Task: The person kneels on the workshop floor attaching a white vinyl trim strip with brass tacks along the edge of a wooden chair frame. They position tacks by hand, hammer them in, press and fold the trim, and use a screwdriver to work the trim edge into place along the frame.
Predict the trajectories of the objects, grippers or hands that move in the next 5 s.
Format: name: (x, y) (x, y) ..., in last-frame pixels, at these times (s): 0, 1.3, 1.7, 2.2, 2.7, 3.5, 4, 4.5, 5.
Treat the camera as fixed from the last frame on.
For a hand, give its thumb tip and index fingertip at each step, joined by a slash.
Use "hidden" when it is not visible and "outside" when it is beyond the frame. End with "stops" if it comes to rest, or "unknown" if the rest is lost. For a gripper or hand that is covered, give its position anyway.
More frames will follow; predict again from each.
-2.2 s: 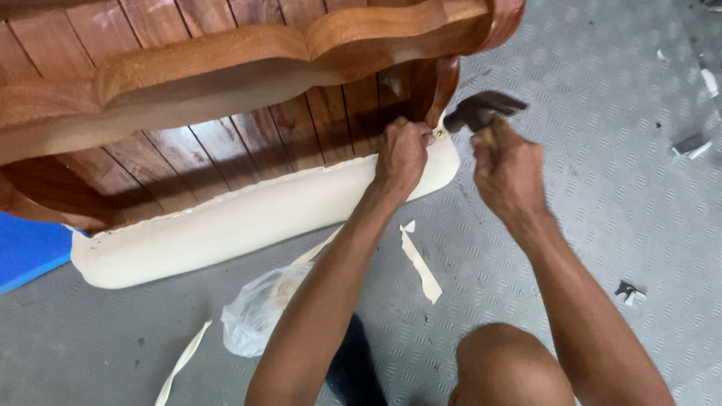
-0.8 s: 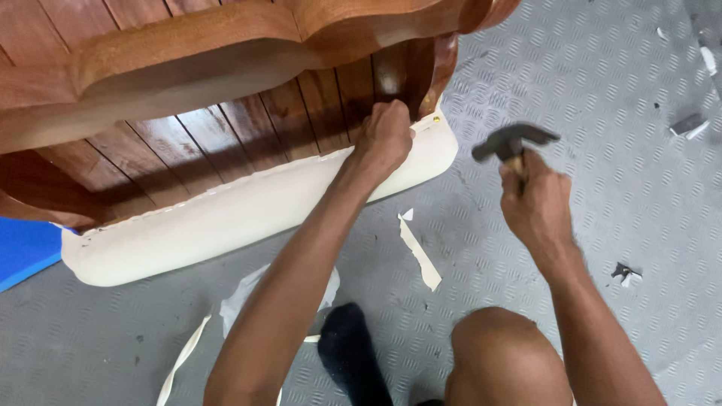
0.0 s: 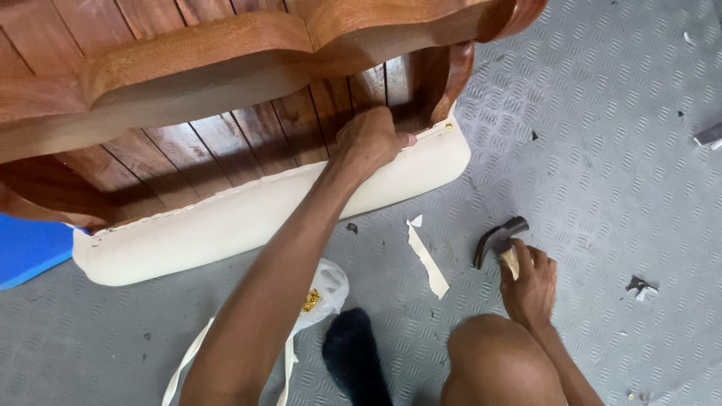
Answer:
long white vinyl trim strip: (290, 352) (315, 238) (309, 237) (310, 241) (305, 244) (326, 250) stops
left hand: (417, 138)/(389, 137) (403, 142)/(369, 159) (395, 143)/(360, 163) (395, 146)/(360, 166) (390, 145)/(360, 158) (377, 149)/(361, 151) (382, 150)/(362, 154) (389, 145)/(365, 153) (387, 146)/(362, 155)
right hand: (503, 265)/(514, 238) (435, 187)/(434, 141) (413, 192)/(417, 145) (405, 192)/(414, 148) (476, 223)/(487, 200) (475, 232)/(486, 217) (476, 232)/(489, 213) stops

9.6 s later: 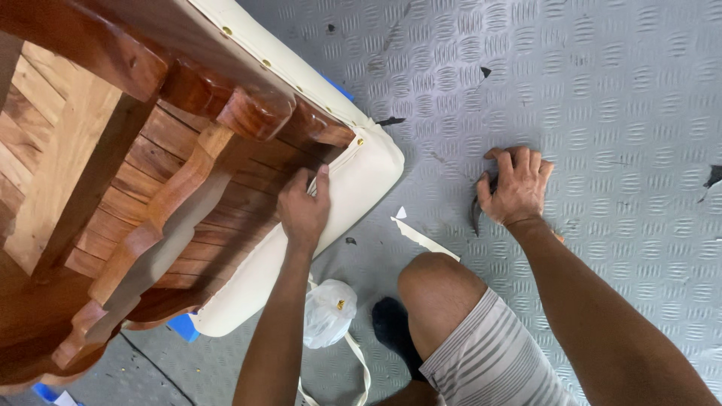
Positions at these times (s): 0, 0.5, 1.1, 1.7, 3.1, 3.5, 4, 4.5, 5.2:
long white vinyl trim strip: (311, 281) (311, 281) (317, 270) (354, 353) (363, 235) (362, 236) (370, 238) (361, 256) (355, 263)
brass tack: (360, 141) (360, 141) (360, 141) (360, 141) (357, 140) (356, 140) (351, 132) (350, 144) (396, 187)
left hand: (326, 160)/(316, 173) (325, 161)/(315, 174) (341, 157)/(333, 150) (355, 132)/(356, 139) (354, 127)/(353, 141) (351, 127)/(349, 145) (351, 130)/(360, 148) (353, 148)/(357, 144) (388, 195)/(393, 180)
right hand: (478, 173)/(486, 147) (479, 173)/(485, 148) (479, 173)/(485, 148) (479, 170)/(485, 145) (476, 171)/(483, 145) (475, 172)/(483, 145) (474, 171)/(482, 146) (472, 169)/(480, 141) (475, 158)/(482, 132)

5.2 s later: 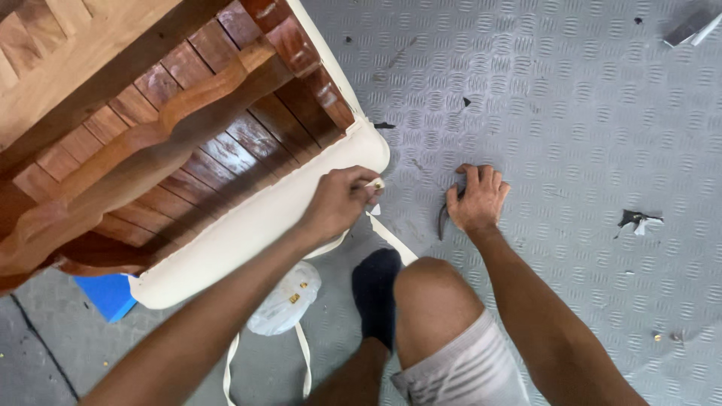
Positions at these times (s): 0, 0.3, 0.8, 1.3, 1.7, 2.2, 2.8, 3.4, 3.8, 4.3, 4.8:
long white vinyl trim strip: (327, 247) (304, 340) (312, 260) (333, 263) (341, 263) (339, 265) (341, 265) (347, 261) (329, 269) (232, 347) (232, 345)
brass tack: (378, 185) (398, 177) (377, 197) (395, 222) (405, 220) (402, 221) (401, 216) hidden hidden hidden hidden
left hand: (370, 189)/(377, 179) (392, 182)/(395, 177) (371, 202)/(372, 194) (388, 223)/(392, 221) (402, 220)/(403, 225) (399, 220)/(400, 220) (405, 218)/(404, 216) (408, 215)/(406, 218) (398, 226)/(403, 220) (393, 240)/(396, 238) (373, 232)/(373, 235)
right hand: (447, 179)/(456, 158) (429, 189)/(431, 172) (389, 201)/(385, 195) (404, 220)/(401, 216) (407, 215)/(404, 209) (401, 216)/(399, 208) (398, 216)/(395, 208) (396, 212)/(391, 203) (394, 232)/(394, 219) (401, 249)/(400, 239) (408, 235)/(412, 232)

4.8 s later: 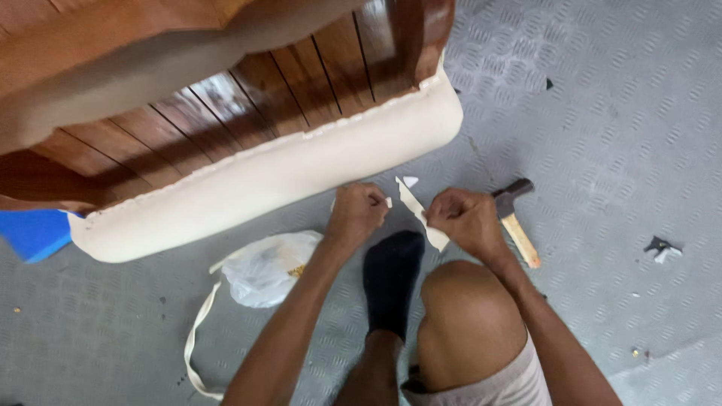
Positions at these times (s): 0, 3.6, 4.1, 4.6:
long white vinyl trim strip: (203, 314) hidden hidden (362, 224)
left hand: (388, 205)/(387, 208) outside outside outside

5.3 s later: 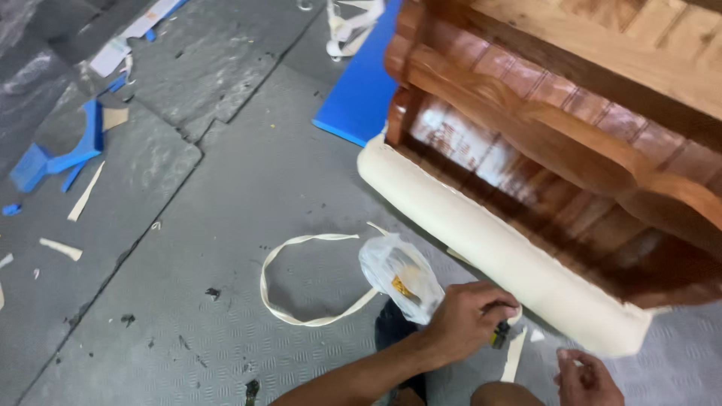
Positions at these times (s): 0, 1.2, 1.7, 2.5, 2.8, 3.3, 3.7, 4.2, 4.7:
black and yellow screwdriver: (500, 332) (614, 343) (609, 343) (602, 340) (601, 339) (585, 326) (583, 330) stops
left hand: (512, 311)/(513, 304) (575, 305)/(594, 304) (571, 304)/(591, 304) (567, 304)/(588, 304) (564, 302)/(585, 303) (552, 305)/(579, 300) (553, 306)/(580, 301) (563, 308)/(583, 304) (563, 319)/(574, 300)
right hand: (557, 345)/(561, 349) (598, 344)/(612, 326) (592, 344)/(607, 328) (585, 338)/(603, 327) (584, 337)/(604, 326) (594, 319)/(591, 305) (596, 322)/(590, 304) (587, 324)/(587, 306) (596, 318)/(585, 303)

